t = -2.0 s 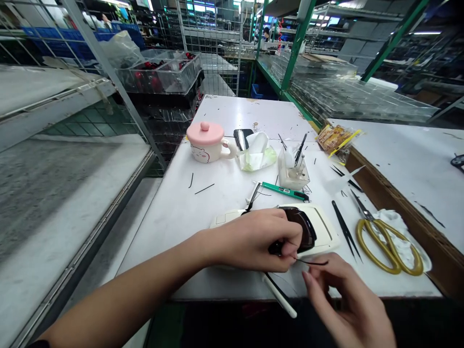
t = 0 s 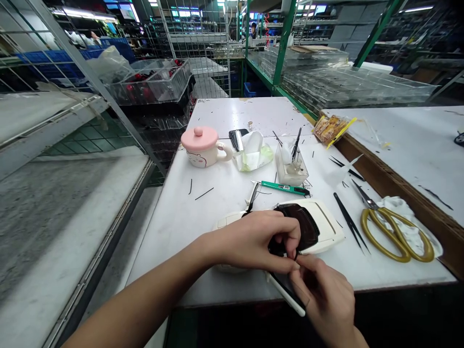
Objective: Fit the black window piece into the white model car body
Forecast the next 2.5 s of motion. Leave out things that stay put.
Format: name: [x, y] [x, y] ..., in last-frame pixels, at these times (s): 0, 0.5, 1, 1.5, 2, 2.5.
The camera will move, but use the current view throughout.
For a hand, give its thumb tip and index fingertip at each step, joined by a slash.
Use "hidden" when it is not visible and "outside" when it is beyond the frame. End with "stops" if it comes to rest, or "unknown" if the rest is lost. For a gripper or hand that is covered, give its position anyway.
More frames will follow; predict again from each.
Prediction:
thin black wire: [297, 256] [328, 292] [302, 275] [296, 272] [295, 270] [294, 269]
left hand: [296, 271]/[286, 255] [311, 229]/[290, 227] [315, 233]/[292, 229] [316, 242]/[293, 232] stops
right hand: [295, 263]/[291, 267] [291, 268]/[288, 266] [284, 269]/[279, 262] [284, 271]/[276, 260] [282, 270]/[274, 258] [281, 272]/[274, 263]

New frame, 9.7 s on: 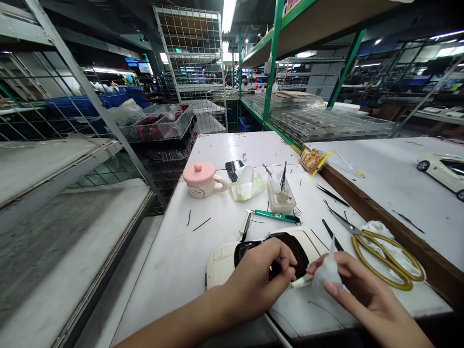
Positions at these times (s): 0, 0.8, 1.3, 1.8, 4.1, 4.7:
white glue bottle: [327, 274] [312, 277] [314, 276] [312, 282] [309, 285] [313, 279]
crumpled white cloth: [383, 240] [383, 240] [373, 223] [372, 226] [401, 295] [367, 199]
left hand: [292, 274]/[284, 276] [309, 303]/[301, 269] [303, 291]/[296, 270] [302, 300]/[300, 278] [307, 295]/[301, 283] [305, 283]/[297, 273]
right hand: [322, 279]/[316, 268] [309, 284]/[302, 276] [385, 225]/[385, 226] [374, 231]/[388, 234] [419, 277]/[430, 285] [362, 198]/[361, 192]

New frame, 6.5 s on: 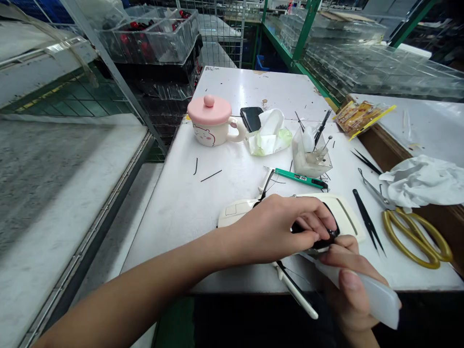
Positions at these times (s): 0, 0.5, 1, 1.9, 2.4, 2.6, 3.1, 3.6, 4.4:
white glue bottle: [366, 290] [363, 290] [363, 290] [366, 292] [385, 197] [391, 167] [360, 161] stops
long black tweezers: [368, 220] [368, 220] [368, 220] [368, 220] [368, 220] [368, 220] [368, 220] [385, 232] [454, 275]
left hand: [314, 241]/[334, 236] [313, 239]/[335, 238] [314, 238]/[335, 239] [314, 238]/[334, 239] [314, 236]/[333, 235] [321, 241]/[332, 232] [323, 243]/[334, 237] [328, 247]/[339, 244] [326, 254]/[345, 247]

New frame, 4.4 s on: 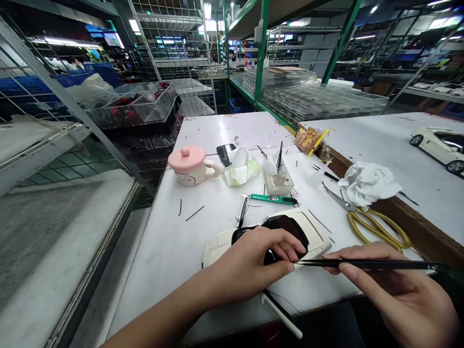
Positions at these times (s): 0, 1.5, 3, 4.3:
long black tweezers: [370, 264] [335, 291] [327, 296] [328, 289]
left hand: [294, 270]/[307, 259] [273, 250]/[295, 242] stops
right hand: [341, 267]/[337, 258] [314, 291]/[312, 288] [307, 290]/[303, 287] [309, 287]/[309, 283]

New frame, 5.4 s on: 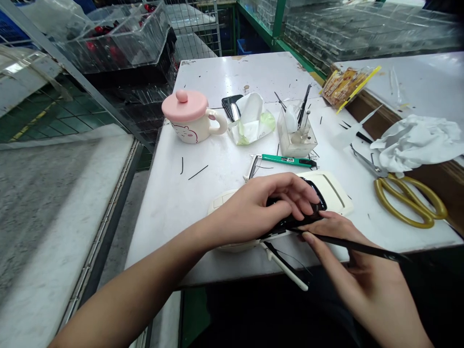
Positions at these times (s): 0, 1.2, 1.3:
long black tweezers: [349, 245] [349, 253] [357, 251]
right hand: [312, 243]/[303, 235] [322, 243]/[317, 246] [341, 242]/[333, 252]

